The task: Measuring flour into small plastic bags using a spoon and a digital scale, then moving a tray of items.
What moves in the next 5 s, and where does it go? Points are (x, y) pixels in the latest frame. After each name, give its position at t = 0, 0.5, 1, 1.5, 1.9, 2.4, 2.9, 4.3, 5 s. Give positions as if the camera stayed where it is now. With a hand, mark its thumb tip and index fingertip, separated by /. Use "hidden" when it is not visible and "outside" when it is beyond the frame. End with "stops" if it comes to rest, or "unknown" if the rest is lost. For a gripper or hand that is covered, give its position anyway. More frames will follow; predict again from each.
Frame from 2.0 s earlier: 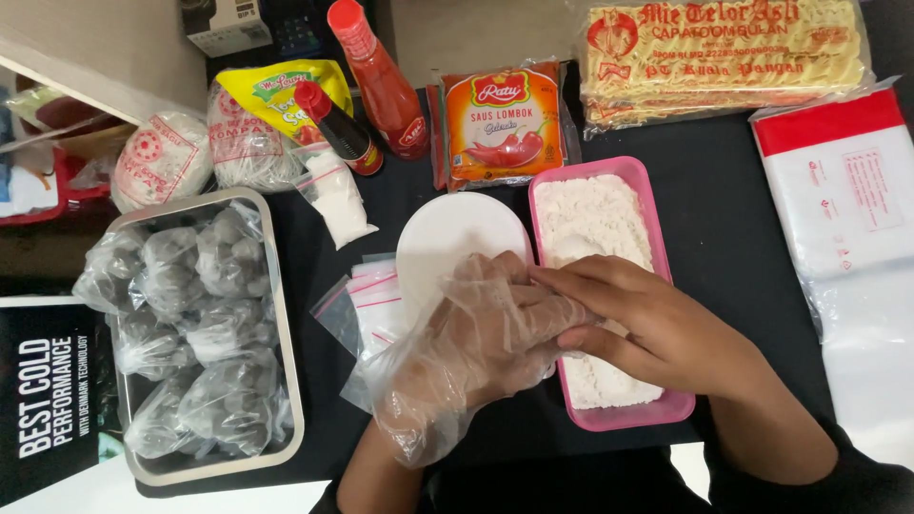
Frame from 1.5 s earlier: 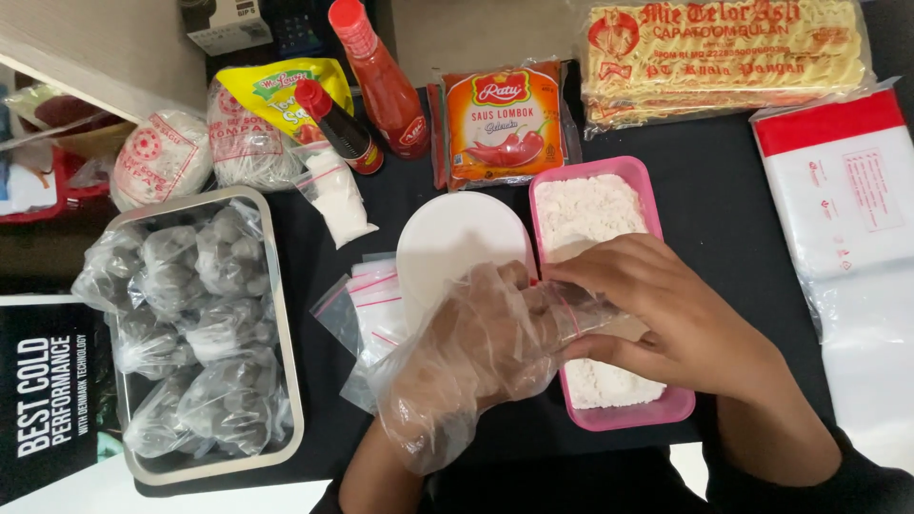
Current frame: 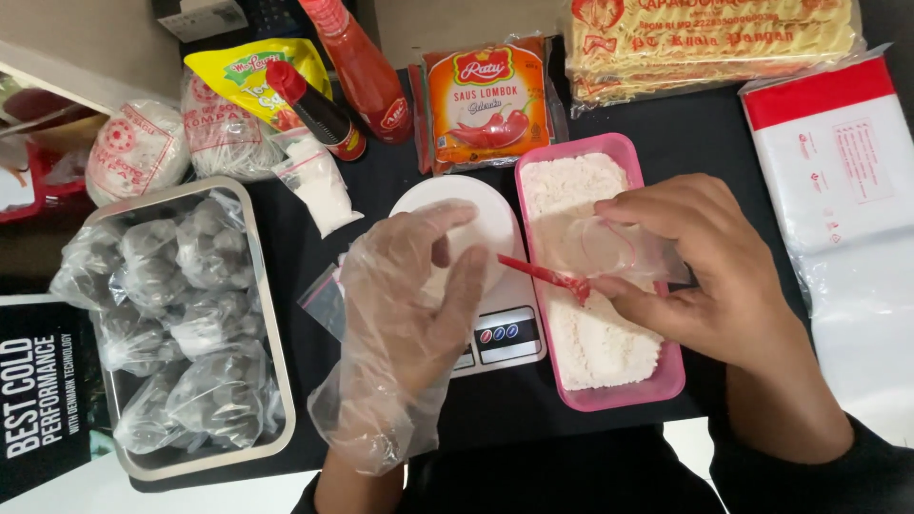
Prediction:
red plastic spoon: (547, 276) (547, 276) (520, 216) (511, 216) (507, 212) (503, 212) (496, 210) (463, 210) (540, 249)
small clear zip bag: (633, 251) (624, 219) (638, 210) (660, 214) (678, 215) (623, 228) (625, 226) (620, 231) (609, 249)
left hand: (479, 249)/(467, 208) (541, 272)/(550, 242) (480, 247)/(492, 233) (472, 217)/(491, 213) (458, 211)/(479, 216) (449, 212)/(468, 213) (440, 210)/(462, 211) (389, 210)/(418, 215) (463, 305)/(510, 276)
right hand: (592, 279)/(610, 212) (595, 253)/(609, 178) (605, 234)/(618, 174) (628, 237)/(644, 175) (646, 240)/(662, 168) (590, 249)/(602, 194) (588, 247)/(615, 187) (586, 258)/(594, 195) (572, 269)/(582, 208)

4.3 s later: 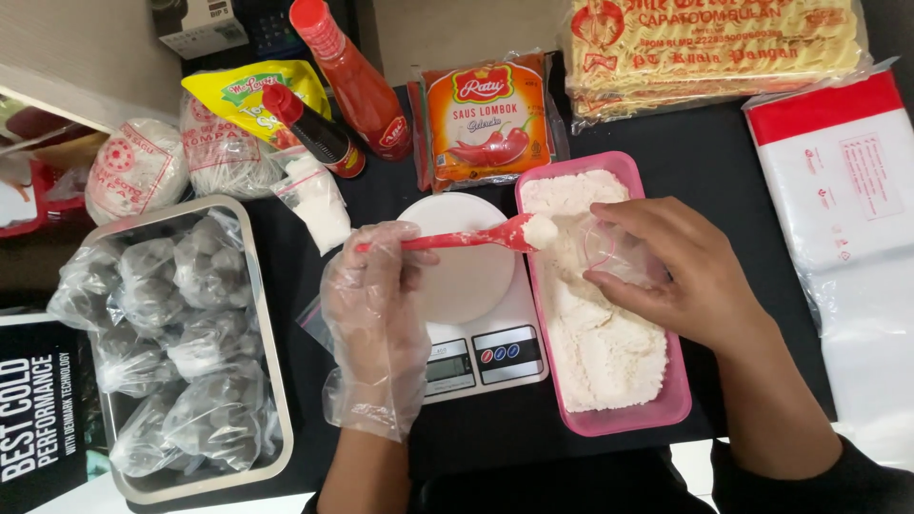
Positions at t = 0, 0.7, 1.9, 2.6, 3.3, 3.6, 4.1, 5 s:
red plastic spoon: (460, 240) (537, 279) (517, 272) (468, 258) (499, 257) (488, 255) (530, 273) (510, 265)
small clear zip bag: (623, 250) (612, 268) (611, 267) (635, 244) (639, 241) (635, 244) (610, 266) (634, 244)
left hand: (386, 231)/(416, 235) (462, 328)/(510, 299) (470, 276)/(492, 283) (407, 274)/(426, 270) (454, 244)/(473, 246) (424, 231)/(450, 245) (488, 282)/(506, 288) (468, 246)/(486, 250)
right hand: (589, 277)/(596, 214) (574, 288)/(584, 227) (577, 301)/(580, 228) (601, 278)/(609, 206) (604, 271)/(621, 198) (603, 277)/(616, 203) (577, 296)/(582, 226) (605, 276)/(618, 207)

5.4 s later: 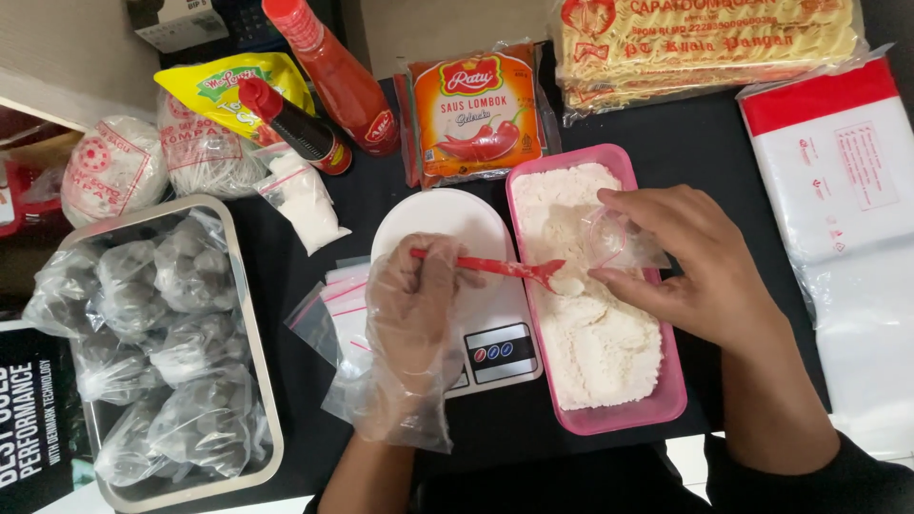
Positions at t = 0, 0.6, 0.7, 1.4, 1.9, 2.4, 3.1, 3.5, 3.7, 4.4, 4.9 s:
red plastic spoon: (494, 266) (508, 272) (527, 286) (528, 264) (504, 262) (467, 252) (522, 279) (517, 276) (488, 266) (528, 275) (512, 266)
small clear zip bag: (624, 243) (599, 270) (599, 271) (622, 246) (624, 243) (607, 253) (606, 258) (606, 254) (612, 247) (635, 240) (607, 267)
left hand: (445, 243)/(466, 250) (474, 268)/(493, 274) (477, 302)/(512, 301) (499, 259)/(514, 258) (452, 242)/(472, 247) (389, 234)/(422, 244) (466, 290)/(490, 293) (453, 288)/(466, 290) (405, 288)/(427, 284) (496, 273)/(506, 266) (542, 314)/(537, 321)
right hand: (593, 276)/(606, 203) (563, 297)/(563, 228) (566, 293)/(566, 228) (591, 294)/(604, 207) (593, 287)/(604, 205) (580, 294)/(578, 212) (573, 296)/(581, 216) (570, 291)/(583, 211) (572, 285)/(589, 206) (596, 284)/(652, 196) (563, 301)/(610, 233)

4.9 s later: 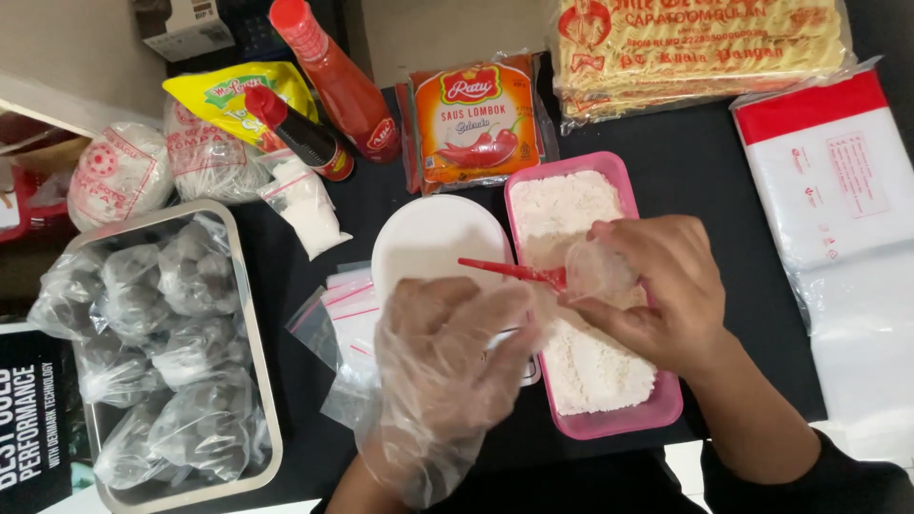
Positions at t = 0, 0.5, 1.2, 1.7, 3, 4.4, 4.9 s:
small clear zip bag: (601, 273) (578, 289) (557, 276) (576, 298) (586, 300) (658, 273) (641, 270)
left hand: (537, 318)/(532, 324) (564, 308)/(552, 293) (540, 308)/(539, 289) (523, 312)/(544, 291) (578, 323)/(563, 315) (494, 264)/(474, 225) (506, 265)/(514, 267)
right hand: (559, 306)/(604, 239) (556, 323)/(570, 240) (550, 319)/(554, 232) (596, 285)/(587, 271) (556, 325)/(558, 238) (701, 249)/(685, 245) (683, 245)/(674, 241)

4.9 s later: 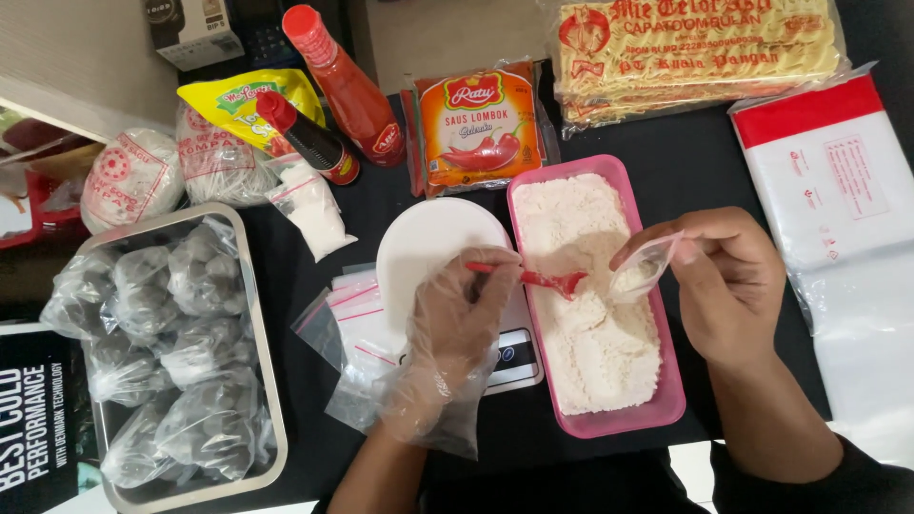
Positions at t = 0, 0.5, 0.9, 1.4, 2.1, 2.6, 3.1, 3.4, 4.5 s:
red plastic spoon: (527, 276) (500, 265) (516, 278) (469, 270) (474, 265) (508, 289) (514, 279) (556, 228) (556, 228)
small clear zip bag: (643, 268) (632, 259) (631, 258) (617, 259) (587, 283) (585, 265) (610, 253) (592, 278) (579, 329)
left hand: (510, 265)/(518, 268) (470, 248)/(479, 246) (482, 257)/(483, 251) (421, 244)/(427, 247) (424, 252)/(426, 249) (452, 303)/(474, 315) (494, 269)/(499, 257) (480, 272)/(451, 220) (584, 353)/(553, 337)
right hand: (683, 244)/(675, 240) (662, 230)/(661, 229) (661, 227)/(657, 226) (639, 227)/(633, 226) (598, 256)/(592, 255) (611, 245)/(605, 239) (645, 226)/(639, 223) (614, 252)/(607, 248) (573, 305)/(560, 304)

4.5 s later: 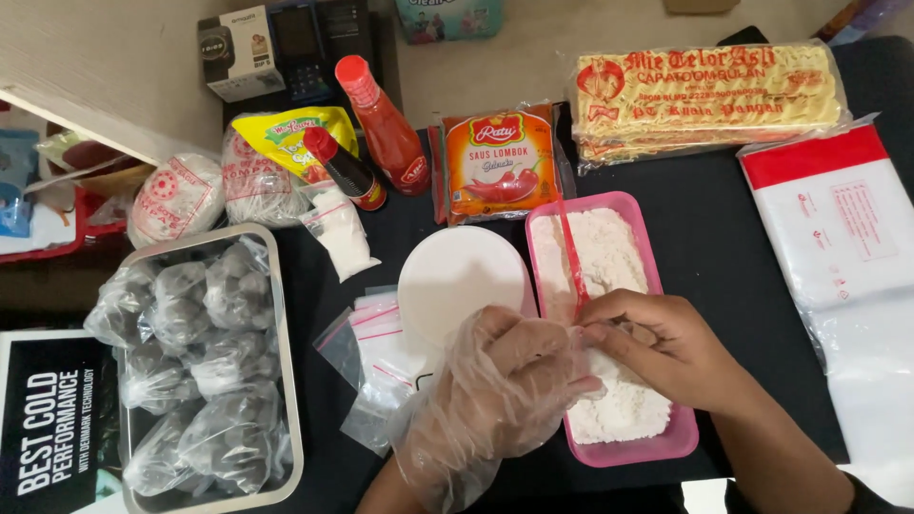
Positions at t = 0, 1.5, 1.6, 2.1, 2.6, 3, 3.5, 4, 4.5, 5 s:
red plastic spoon: (573, 261) (573, 261) (573, 261) (577, 272) (576, 255) (581, 287) (522, 292) (505, 297) stops
small clear zip bag: (597, 357) (613, 328) (606, 308) (645, 299) (642, 302) (643, 293) (642, 295) (645, 291) (640, 292) (637, 291)
left hand: (602, 381)/(572, 364) (609, 330)/(602, 308) (570, 261)/(576, 267) (577, 200)/(539, 199) (570, 192)/(567, 203) (593, 264)/(587, 279) (501, 267)/(517, 289) (472, 280)/(487, 282) stops
right hand: (591, 334)/(578, 332) (599, 337)/(569, 292) (602, 324)/(585, 280) (656, 328)/(607, 265) (643, 329)/(613, 261) (641, 322)/(620, 256) (632, 323)/(622, 255) (633, 316)/(630, 249) (622, 320)/(620, 253) (618, 320)/(618, 254)

